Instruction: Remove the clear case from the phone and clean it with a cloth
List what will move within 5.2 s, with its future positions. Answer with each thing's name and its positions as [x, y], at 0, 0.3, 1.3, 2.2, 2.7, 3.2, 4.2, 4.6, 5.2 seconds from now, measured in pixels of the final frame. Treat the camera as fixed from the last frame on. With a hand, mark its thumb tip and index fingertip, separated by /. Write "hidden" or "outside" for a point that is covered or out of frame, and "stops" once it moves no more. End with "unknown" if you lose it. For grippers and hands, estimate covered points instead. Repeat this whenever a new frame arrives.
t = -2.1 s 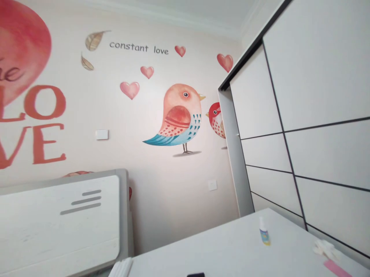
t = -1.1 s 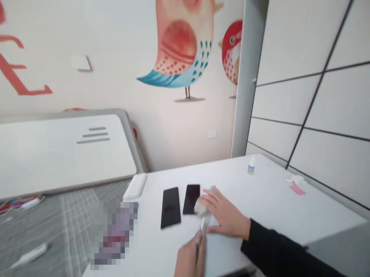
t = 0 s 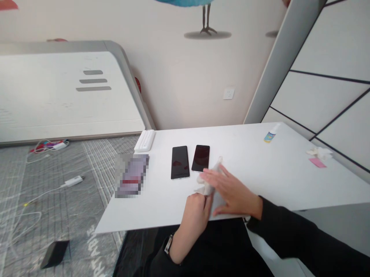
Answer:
grey cleaning cloth: [205, 185] [210, 172] [204, 189] [209, 188] [210, 170] [206, 194] [215, 164] [215, 171] [227, 170]
left hand: [210, 192]/[213, 200] [210, 192]/[214, 200] [210, 192]/[213, 199] [211, 194]/[214, 201] [210, 194]/[214, 198] [210, 197]/[212, 201] [215, 186]/[220, 175] [213, 186]/[218, 187] [211, 194]/[214, 183]
right hand: [211, 215]/[202, 176] [209, 208]/[204, 173] [213, 214]/[207, 173] [208, 199]/[198, 177] [208, 205]/[195, 180] [209, 205]/[200, 179] [225, 169]/[217, 155] [222, 177]/[206, 167] [232, 164]/[220, 165]

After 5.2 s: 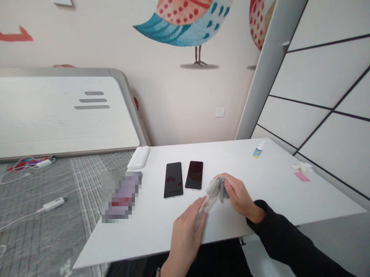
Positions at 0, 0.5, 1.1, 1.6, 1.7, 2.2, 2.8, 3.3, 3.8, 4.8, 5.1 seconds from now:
clear phone case: [209, 202] [212, 198] [210, 198] [208, 205] [213, 198] [207, 205] [211, 201] [208, 200] [209, 203] [211, 210] [213, 212]
grey cleaning cloth: [219, 187] [203, 215] [204, 221] [213, 205] [206, 223] [207, 204] [207, 212] [210, 194] [212, 200] [242, 183] [244, 193]
left hand: [205, 212]/[208, 200] [200, 214]/[205, 217] [202, 214]/[207, 219] [205, 211]/[211, 214] [205, 211]/[209, 220] [206, 213]/[210, 218] [203, 216]/[210, 218] [206, 214]/[211, 219] [211, 209]/[214, 197] [213, 227]/[213, 208] [199, 224]/[194, 202]
right hand: [223, 181]/[213, 181] [210, 208]/[197, 200] [203, 235]/[198, 196] [204, 230]/[203, 193] [204, 239]/[200, 197] [202, 229]/[201, 196] [202, 237]/[200, 197] [201, 233]/[199, 194] [222, 193]/[210, 186] [244, 172]/[240, 174] [234, 193]/[232, 194]

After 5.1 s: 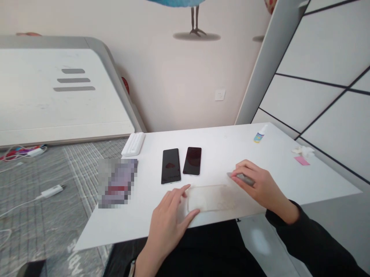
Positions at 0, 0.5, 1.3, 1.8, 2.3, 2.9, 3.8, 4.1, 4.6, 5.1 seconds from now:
grey cleaning cloth: [243, 178] [216, 191] [203, 205] [214, 210] [216, 176] [208, 194] [206, 192] [203, 201] [213, 182] [209, 173]
left hand: [196, 209]/[191, 188] [211, 224]/[198, 185] [212, 218]/[194, 182] [212, 219]/[203, 194] [215, 214]/[198, 196] [215, 213]/[198, 199] [214, 214]/[197, 198] [215, 214]/[197, 198] [214, 215]/[197, 196] [212, 212]/[197, 195]
right hand: [232, 179]/[230, 180] [219, 198]/[211, 198] [202, 206]/[197, 209] [222, 201]/[217, 207] [215, 187]/[212, 190] [214, 189]/[202, 191] [210, 192]/[206, 192] [209, 195]/[205, 196] [215, 191]/[210, 196] [213, 188]/[207, 188]

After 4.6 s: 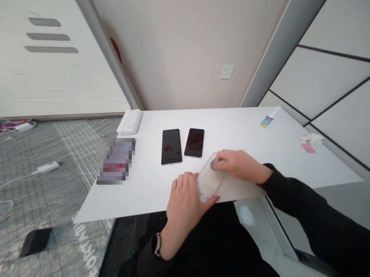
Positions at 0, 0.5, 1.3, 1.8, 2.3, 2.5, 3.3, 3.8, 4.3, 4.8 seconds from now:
grey cleaning cloth: [216, 165] [212, 156] [212, 155] [211, 174] [203, 185] [204, 183] [209, 164] [213, 157] [204, 185] [203, 177]
right hand: [217, 173]/[212, 177] [215, 170]/[209, 170] [213, 171]/[207, 172] [219, 167]/[213, 171] [211, 175]/[203, 179] [214, 173]/[206, 179] [207, 176]/[205, 177] [211, 168]/[208, 171] [211, 177]/[208, 179] [209, 175]/[208, 176]

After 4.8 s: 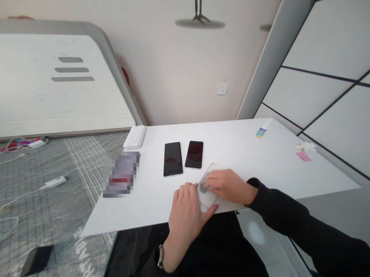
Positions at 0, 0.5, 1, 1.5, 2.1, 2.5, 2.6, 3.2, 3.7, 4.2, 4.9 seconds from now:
grey cleaning cloth: [203, 187] [211, 170] [219, 166] [209, 180] [213, 164] [206, 202] [213, 164] [215, 169] [212, 163] [218, 164] [223, 197]
right hand: [209, 185]/[208, 186] [204, 184]/[205, 184] [216, 179]/[217, 180] [209, 184]/[210, 185] [205, 181]/[206, 182] [206, 186]/[207, 187] [209, 180]/[209, 181] [210, 183]/[210, 184] [206, 181]/[206, 183] [214, 179]/[214, 182] [213, 199]/[210, 203]

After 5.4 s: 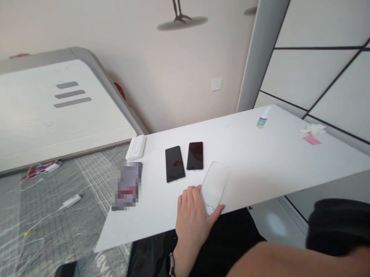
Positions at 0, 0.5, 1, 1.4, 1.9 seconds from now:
clear phone case: [214, 186] [214, 187] [235, 159] [240, 152] [241, 152]
grey cleaning cloth: [233, 183] [240, 171] [246, 162] [256, 159] [212, 185]
smaller black smartphone: [195, 155] [195, 155] [193, 156] [200, 178] [209, 194]
left hand: [216, 205]/[200, 190] [217, 208]/[202, 189] [207, 185]/[202, 167] [210, 210]/[209, 192] [208, 209]/[191, 187]

